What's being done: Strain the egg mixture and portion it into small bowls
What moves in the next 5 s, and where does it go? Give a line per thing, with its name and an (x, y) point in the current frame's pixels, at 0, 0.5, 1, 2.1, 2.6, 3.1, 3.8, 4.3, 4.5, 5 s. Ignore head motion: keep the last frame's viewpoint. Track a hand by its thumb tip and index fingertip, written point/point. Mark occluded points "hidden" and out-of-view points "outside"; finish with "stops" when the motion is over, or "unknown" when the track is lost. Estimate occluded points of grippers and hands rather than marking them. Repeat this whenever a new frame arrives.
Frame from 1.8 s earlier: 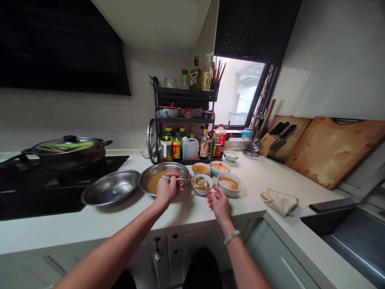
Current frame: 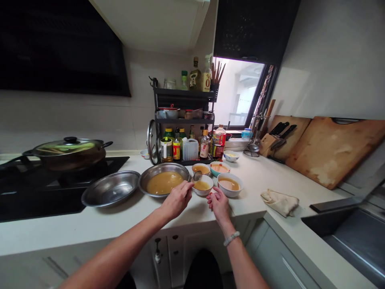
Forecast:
small metal ladle: (194, 180) (192, 185) (187, 180) (172, 181) (189, 186) (186, 188) (184, 187) (170, 177) (159, 176) (181, 178)
left hand: (191, 189)/(196, 186) (178, 179)/(182, 178) (169, 176)/(173, 174) (160, 187)/(167, 183) (183, 191)/(189, 190) (176, 186)/(182, 185) (167, 181)/(172, 180) (151, 174)/(156, 172) (146, 176)/(151, 174) (170, 186)/(176, 183)
right hand: (211, 193)/(212, 187) (211, 193)/(213, 187) (210, 190)/(212, 187) (201, 190)/(205, 187) (202, 189)/(206, 186) unknown

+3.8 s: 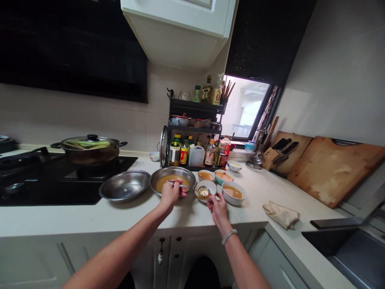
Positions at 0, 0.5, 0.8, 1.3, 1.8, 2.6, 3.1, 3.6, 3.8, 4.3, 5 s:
small metal ladle: (193, 189) (182, 179) (172, 177) (194, 181) (199, 189) (193, 187) (169, 175) (185, 180) (200, 185) (199, 189) (193, 191)
left hand: (178, 182)/(183, 182) (165, 174)/(169, 173) (162, 175)/(165, 174) (184, 187)/(189, 184) (191, 187)/(194, 188) (176, 180)/(180, 178) (157, 173)/(160, 171) (175, 188)/(181, 184) (189, 195)/(196, 193) (194, 191)/(198, 191) (177, 181)/(180, 180)

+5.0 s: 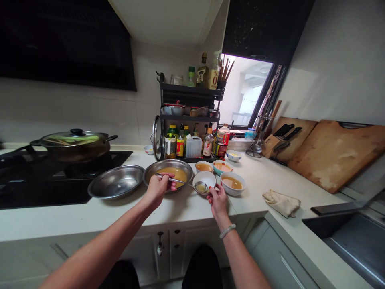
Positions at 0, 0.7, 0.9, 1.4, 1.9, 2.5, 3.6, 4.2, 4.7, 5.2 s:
small metal ladle: (189, 185) (158, 173) (162, 168) (195, 180) (197, 183) (195, 184) (185, 178) (193, 170) (216, 165) (220, 169)
small white bowl with dark rim: (204, 183) (204, 183) (204, 183) (203, 184) (203, 184) (202, 185) (208, 184) (220, 184) (245, 170) (242, 169)
left hand: (171, 176)/(174, 174) (148, 173)/(152, 172) (155, 180)/(160, 177) (183, 193)/(192, 191) (188, 189)/(196, 189) (187, 174)/(192, 175) (167, 169)/(170, 166) (174, 159)/(177, 158) (202, 160)/(206, 157) (210, 162)/(214, 159)
right hand: (210, 186)/(214, 184) (209, 187)/(214, 184) (209, 187)/(214, 184) (209, 187)/(214, 183) (209, 188)/(214, 184) (208, 188)/(214, 184) (214, 186)/(218, 185) (228, 184)/(232, 185) (251, 170)/(258, 170) (245, 177)/(250, 164)

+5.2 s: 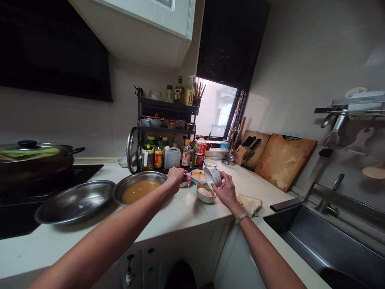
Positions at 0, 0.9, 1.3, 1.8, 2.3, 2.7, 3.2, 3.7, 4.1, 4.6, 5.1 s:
small metal ladle: (194, 178) (188, 177) (167, 175) (142, 178) (134, 175) (137, 178) (137, 182) (135, 183) (140, 186) stops
small white bowl with dark rim: (212, 177) (183, 210) (164, 210) (165, 211) (165, 211) (165, 211) (165, 211) (165, 211) (165, 211) (182, 200) (184, 195)
beige dishcloth: (251, 205) (251, 205) (251, 205) (251, 205) (247, 202) (194, 209) (184, 197) (253, 202) (262, 213) stops
left hand: (184, 172)/(188, 169) (171, 166)/(175, 164) (148, 164)/(152, 162) (125, 168)/(127, 166) (128, 182)/(134, 179) (126, 182)/(133, 179) (125, 183)/(131, 180) (122, 183)/(129, 181) (127, 184)/(133, 182) (129, 185)/(135, 183) (131, 186)/(136, 184)
right hand: (215, 183)/(219, 171) (192, 211)/(193, 212) (172, 210)/(173, 213) (187, 204)/(188, 205) (245, 206)/(245, 206) (196, 214)/(192, 213) (183, 207)/(176, 201) (248, 204)/(248, 208) (174, 211)/(178, 209) (184, 202)/(185, 198) (216, 194)/(222, 194)

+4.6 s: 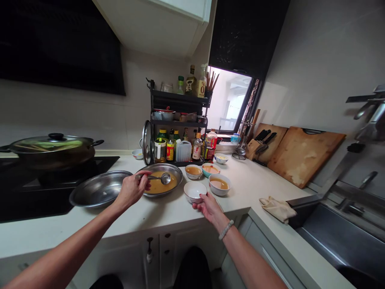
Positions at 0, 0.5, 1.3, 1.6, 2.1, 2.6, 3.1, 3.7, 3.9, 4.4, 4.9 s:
small metal ladle: (158, 178) (156, 177) (158, 178) (159, 178) (160, 175) (179, 169) (186, 172) (172, 167) (196, 170) (213, 181) (205, 176)
left hand: (148, 176)/(152, 174) (149, 177)/(153, 175) (149, 176)/(152, 176) (151, 177)/(154, 176) (146, 173)/(150, 171) (160, 165)/(164, 163) (165, 167)/(169, 165) (161, 174)/(164, 170) (185, 170)/(187, 169) (203, 174)/(206, 175) (190, 168)/(193, 166)
right hand: (198, 194)/(199, 190) (230, 188)/(235, 188) (221, 192)/(224, 188) (192, 203)/(187, 198) (230, 191)/(227, 188) (233, 194)/(230, 194) stops

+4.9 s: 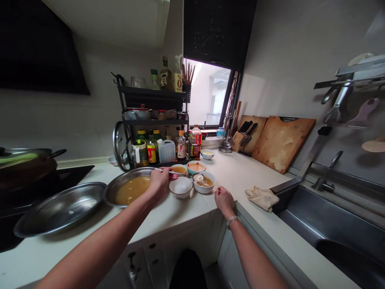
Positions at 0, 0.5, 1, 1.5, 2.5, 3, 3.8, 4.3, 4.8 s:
small metal ladle: (186, 176) (141, 176) (125, 183) (175, 174) (212, 184) (212, 185) (212, 182) (196, 174) (154, 179)
left hand: (169, 170)/(173, 167) (117, 173)/(123, 170) (120, 193)/(129, 186) (177, 191)/(182, 193) (112, 199)/(108, 195) unknown
right hand: (219, 190)/(217, 192) (218, 190)/(216, 192) (202, 188)/(198, 185) (174, 190)/(168, 174) (219, 177)/(219, 178) (220, 180)/(221, 181) (230, 176)/(232, 177) (213, 166)/(216, 168) (167, 187)/(164, 183)

